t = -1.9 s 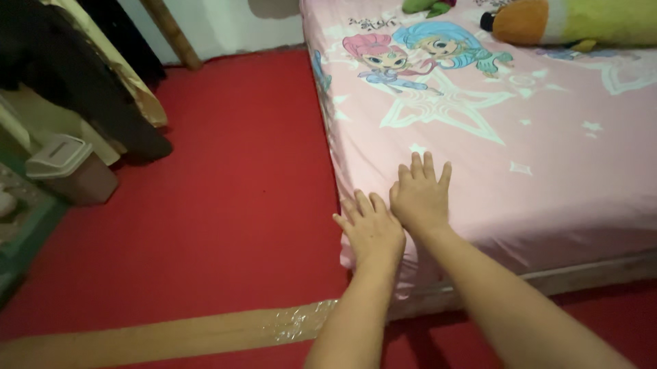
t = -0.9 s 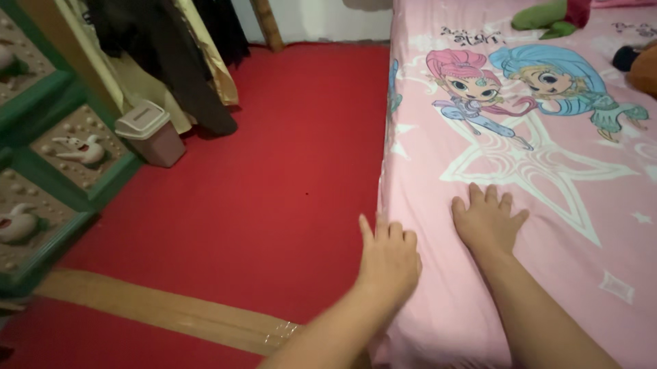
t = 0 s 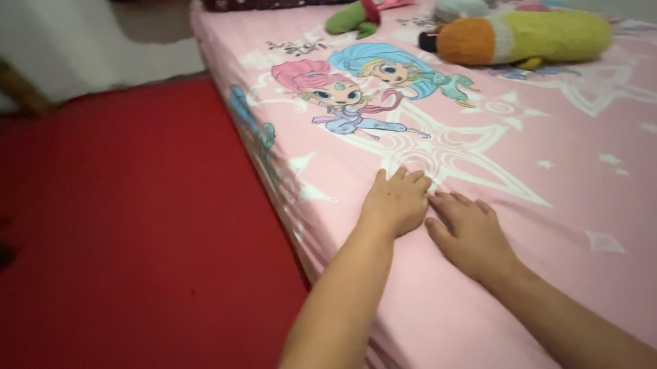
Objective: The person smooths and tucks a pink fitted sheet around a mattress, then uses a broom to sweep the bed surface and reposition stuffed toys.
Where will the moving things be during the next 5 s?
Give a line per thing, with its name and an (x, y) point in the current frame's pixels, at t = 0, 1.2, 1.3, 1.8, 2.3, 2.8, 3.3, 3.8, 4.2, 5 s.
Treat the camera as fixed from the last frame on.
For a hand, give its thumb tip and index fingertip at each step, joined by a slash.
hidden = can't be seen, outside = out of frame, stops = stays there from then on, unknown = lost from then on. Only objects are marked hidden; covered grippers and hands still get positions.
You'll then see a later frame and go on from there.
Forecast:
pink cartoon-print fitted sheet: (441, 149) (430, 140) (428, 141) (450, 135) (426, 138) (391, 155) (359, 177) (332, 185) (335, 192) (344, 180)
left hand: (423, 203)/(425, 184) (427, 209)/(424, 201) (428, 210)/(425, 198) (421, 209)/(420, 198) (417, 218)/(418, 191) (420, 242)/(415, 203) (352, 294)/(361, 270) (338, 277)/(336, 272) (337, 273)/(337, 274) (308, 251)/(319, 237)
right hand: (433, 223)/(433, 196) (454, 239)/(457, 236) (455, 241)/(460, 237) (452, 242)/(458, 231) (457, 248)/(488, 227) (458, 262)/(491, 244) (416, 344)/(457, 324) (376, 352)/(384, 354) (378, 348)/(381, 351) (344, 338)/(350, 321)

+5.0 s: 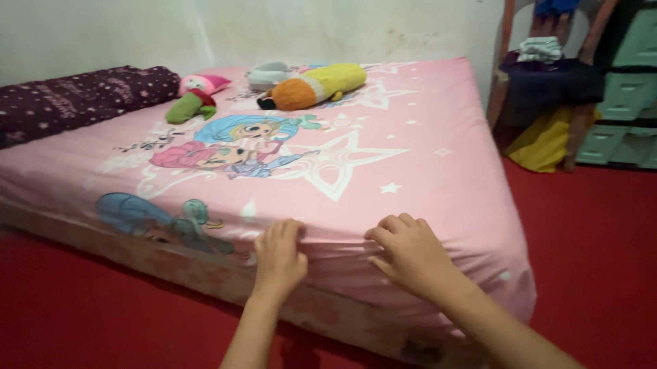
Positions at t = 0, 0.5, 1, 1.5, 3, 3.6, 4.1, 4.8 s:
pink cartoon-print fitted sheet: (303, 162) (295, 165) (286, 165) (287, 170) (312, 177) (327, 175) (345, 179) (340, 186)
left hand: (297, 252)/(301, 228) (279, 242)/(276, 239) (270, 255)/(267, 235) (258, 250)/(257, 246) (400, 323)/(413, 303) (423, 345)/(442, 318) (465, 331)/(472, 317) (497, 348)/(491, 333)
right hand: (376, 259)/(372, 242) (365, 246)/(358, 246) (342, 252)/(339, 239) (350, 256)/(338, 253) (450, 336)/(439, 310) (467, 353)/(450, 329) (519, 345)/(524, 325) (513, 340)/(520, 342)

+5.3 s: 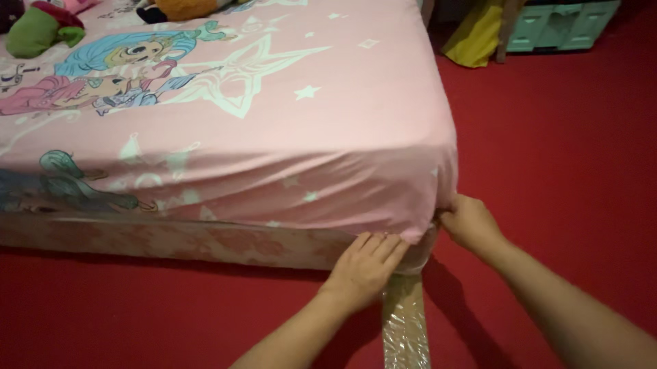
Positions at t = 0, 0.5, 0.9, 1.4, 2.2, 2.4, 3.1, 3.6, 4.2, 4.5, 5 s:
pink cartoon-print fitted sheet: (226, 103) (222, 110) (246, 106) (248, 110) (215, 113) (210, 113) (171, 119) (168, 120) (163, 128) (167, 126) (174, 127)
left hand: (387, 268)/(402, 239) (417, 262)/(402, 232) (391, 261)/(393, 229) (394, 264)/(388, 229) (363, 232)/(369, 224) (339, 245)/(343, 229) (284, 250)/(279, 227) (268, 242)/(273, 230) (275, 244)/(278, 228) (271, 248)/(275, 238) (285, 242)/(280, 237)
right hand: (441, 216)/(436, 213) (431, 212)/(438, 211) (417, 262)/(411, 235) (408, 265)/(404, 228) (421, 248)/(412, 232) (430, 245)/(427, 219) (350, 266)/(348, 234) (331, 245)/(322, 232) (323, 256)/(318, 249) (327, 260)/(322, 254) (300, 256)/(316, 231)

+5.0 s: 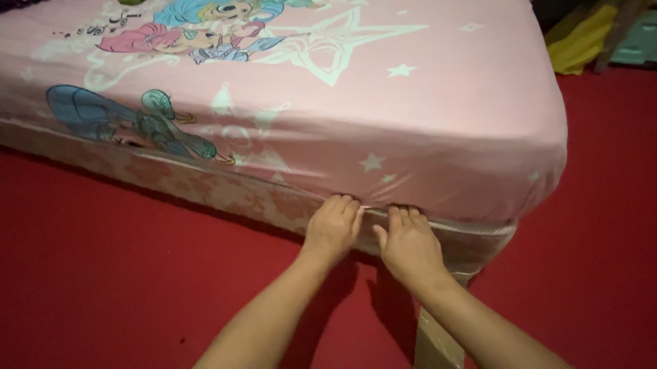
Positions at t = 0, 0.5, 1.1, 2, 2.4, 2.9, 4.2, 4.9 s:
pink cartoon-print fitted sheet: (293, 80) (288, 78) (282, 75) (270, 68) (249, 63) (232, 36) outside outside
left hand: (360, 212)/(356, 207) (362, 224)/(351, 196) (307, 201)/(299, 179) (303, 187)/(294, 177) (290, 156)/(282, 153) (237, 62)/(225, 48) (200, 94)/(197, 76) (200, 106)/(208, 87)
right hand: (375, 227)/(394, 207) (367, 229)/(366, 206) (351, 231)/(361, 195) (321, 213)/(340, 190) (315, 131)/(311, 116) (314, 99)/(331, 106) (277, 62)/(303, 72) (212, 47)/(227, 34)

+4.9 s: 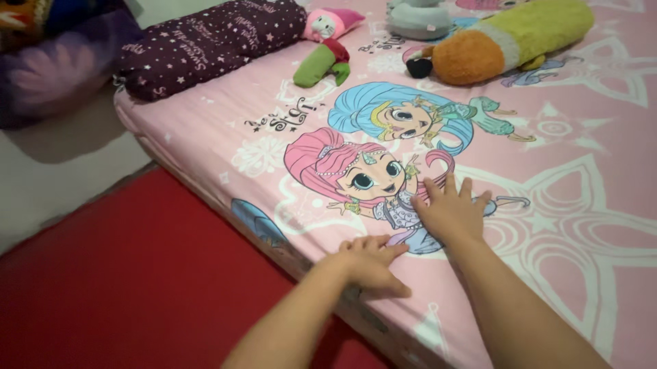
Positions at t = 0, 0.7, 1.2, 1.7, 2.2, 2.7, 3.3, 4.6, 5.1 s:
pink cartoon-print fitted sheet: (421, 149) (353, 153) (350, 151) (350, 163) (340, 168) (315, 175) (303, 160) (306, 168) (298, 171)
left hand: (404, 296)/(402, 246) (352, 178)/(359, 153) (355, 195)/(359, 166) (347, 199)/(347, 173) (318, 233)/(327, 191) (297, 222)/(297, 216) (300, 222)/(302, 223) (265, 198)/(266, 196) (285, 241)/(285, 231)
right hand: (415, 200)/(429, 180) (427, 220)/(431, 198) (372, 251)/(395, 230) (366, 247)/(393, 225) (352, 266)/(383, 222) (362, 258)/(364, 239) (358, 261)/(358, 261) (361, 285)/(362, 267) (348, 296)/(344, 288)

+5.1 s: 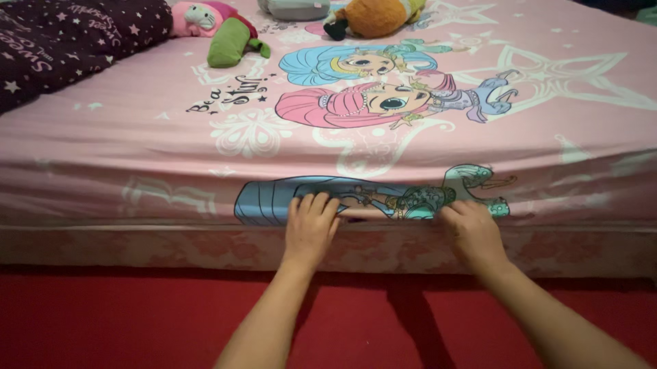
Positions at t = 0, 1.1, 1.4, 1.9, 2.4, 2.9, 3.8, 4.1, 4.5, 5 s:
pink cartoon-print fitted sheet: (349, 103) (351, 111) (345, 111) (349, 114) (347, 114) (350, 120) (361, 118) (360, 117) (364, 110) (312, 111)
left hand: (337, 219)/(336, 204) (337, 217)/(336, 219) (338, 218)/(336, 221) (343, 220)/(341, 215) (383, 231)/(376, 209) (398, 230)/(377, 210) (387, 223)/(374, 212) (384, 220)/(372, 214) (382, 225)/(384, 209) (259, 223)/(256, 205)
right hand: (451, 224)/(443, 218) (455, 220)/(453, 215) (458, 215)/(456, 210) (456, 223)/(450, 214) (450, 223)/(439, 210) (427, 225)/(442, 210) (494, 222)/(514, 218) (507, 215)/(518, 224) (420, 272)/(429, 261) (331, 241)/(320, 209)

